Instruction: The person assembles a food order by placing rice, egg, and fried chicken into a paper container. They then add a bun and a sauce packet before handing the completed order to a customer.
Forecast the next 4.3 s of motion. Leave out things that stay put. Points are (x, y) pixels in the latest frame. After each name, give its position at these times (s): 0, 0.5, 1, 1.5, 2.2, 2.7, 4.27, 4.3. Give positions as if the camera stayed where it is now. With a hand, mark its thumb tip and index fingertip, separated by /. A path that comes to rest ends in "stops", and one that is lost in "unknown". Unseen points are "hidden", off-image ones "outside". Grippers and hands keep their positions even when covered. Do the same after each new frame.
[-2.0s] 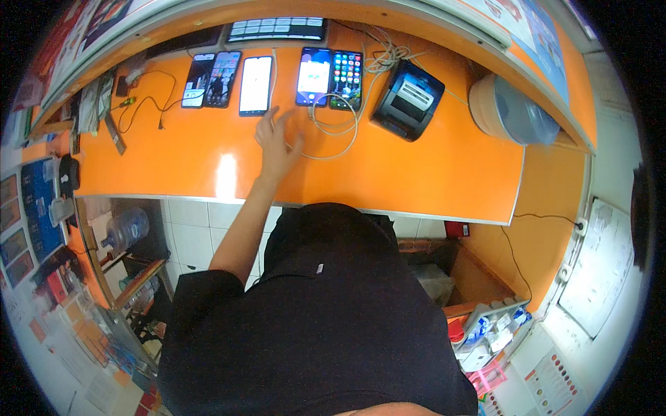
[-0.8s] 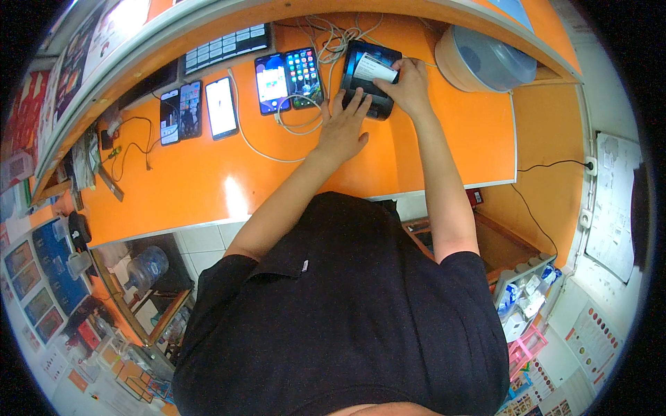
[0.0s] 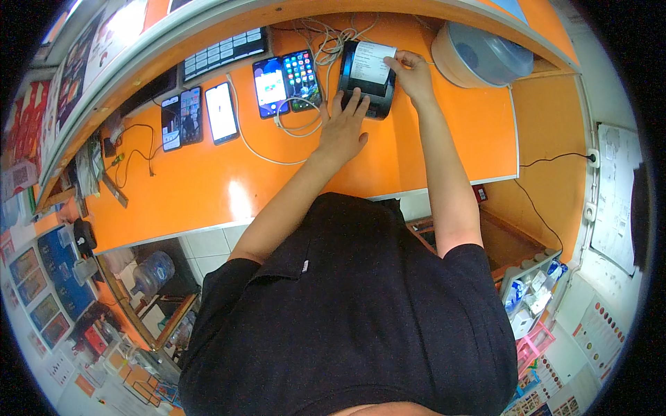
white printed receipt: (373, 62) (373, 59) (375, 56) (378, 49) (423, 138) (397, 256) outside outside
left hand: (363, 134)/(366, 98) (364, 134)/(366, 98) (363, 135)/(366, 98) (363, 135)/(367, 97) (360, 137)/(367, 99) (403, 227)/(404, 224) outside outside
right hand: (385, 60)/(389, 60) (388, 51)/(392, 50) (390, 43)/(393, 43) (394, 35)/(398, 34) (421, 107)/(418, 111) (422, 244)/(415, 240) outside outside

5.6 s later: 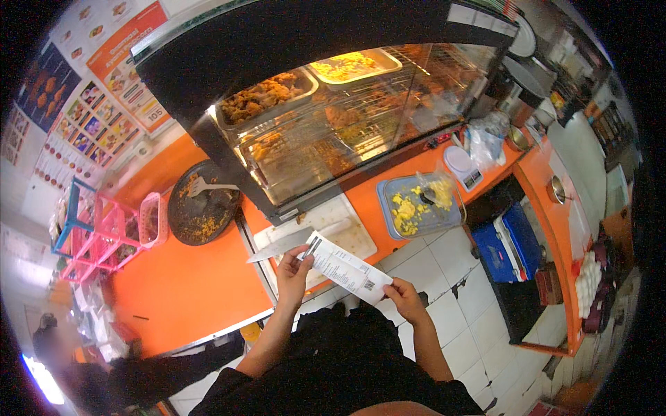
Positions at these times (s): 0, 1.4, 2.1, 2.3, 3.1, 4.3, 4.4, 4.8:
white printed receipt: (347, 267) (293, 80) (280, 69) (306, 49) stops
left hand: (312, 257)/(309, 247) (245, 6)/outside (275, 25)/outside (384, 152)/(378, 130) (466, 255)/(466, 242) (388, 359)/(377, 365) (371, 372)/(363, 376) (370, 403)/(368, 406)
right hand: (384, 289)/(380, 289) (283, 19)/(264, 40) (379, 277)/(376, 285) (413, 295)/(413, 296) (469, 311)/(467, 311) (427, 273)/(429, 273) (405, 285)/(409, 284) (289, 343)/(294, 341)

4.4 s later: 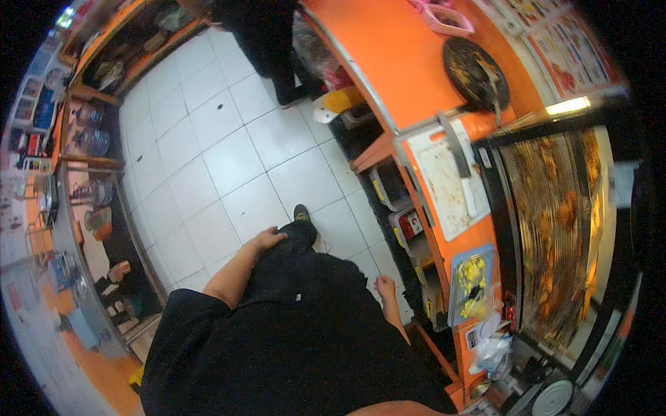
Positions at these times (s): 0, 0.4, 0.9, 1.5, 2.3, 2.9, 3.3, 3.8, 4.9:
yellow and blue paper food box: hidden hidden hidden (270, 115) (279, 197) (357, 373) outside outside outside
yellow and blue paper food box: hidden hidden hidden (275, 115) (318, 257) outside outside outside outside
left hand: (287, 236)/(275, 227) (239, 234)/(231, 232) (222, 216)/(218, 220) (230, 122)/(224, 115) (274, 182)/(279, 190) (369, 369)/(356, 368) outside outside outside
right hand: (377, 276)/(375, 280) (331, 146)/(328, 152) (334, 110)/(327, 120) (280, 114)/(281, 123) (308, 262)/(317, 258) outside outside outside outside

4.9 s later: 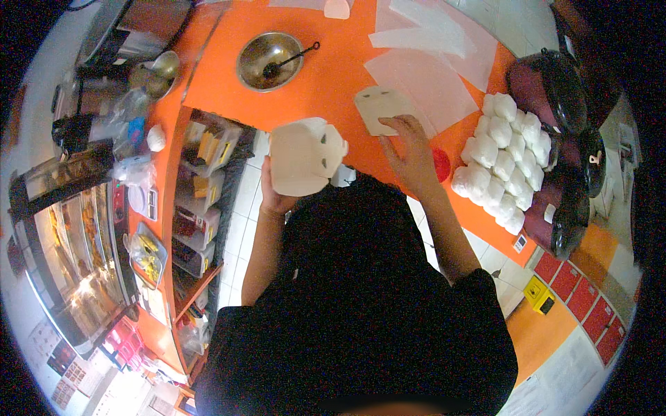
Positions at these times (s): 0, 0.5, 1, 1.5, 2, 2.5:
yellow and blue paper food box: (305, 157) (319, 188) (310, 128) (305, 129) (293, 125) (327, 155)
left hand: (267, 154)/(296, 142) (284, 166)/(305, 163) (274, 134)/(284, 121) (313, 151)/(255, 128) (309, 150)/(252, 133) (315, 177)/(289, 136)
right hand: (382, 141)/(379, 123) (353, 167)/(353, 155) (384, 113)/(386, 111) (345, 160)/(347, 129) (336, 156)/(339, 148) (345, 147)/(350, 135)

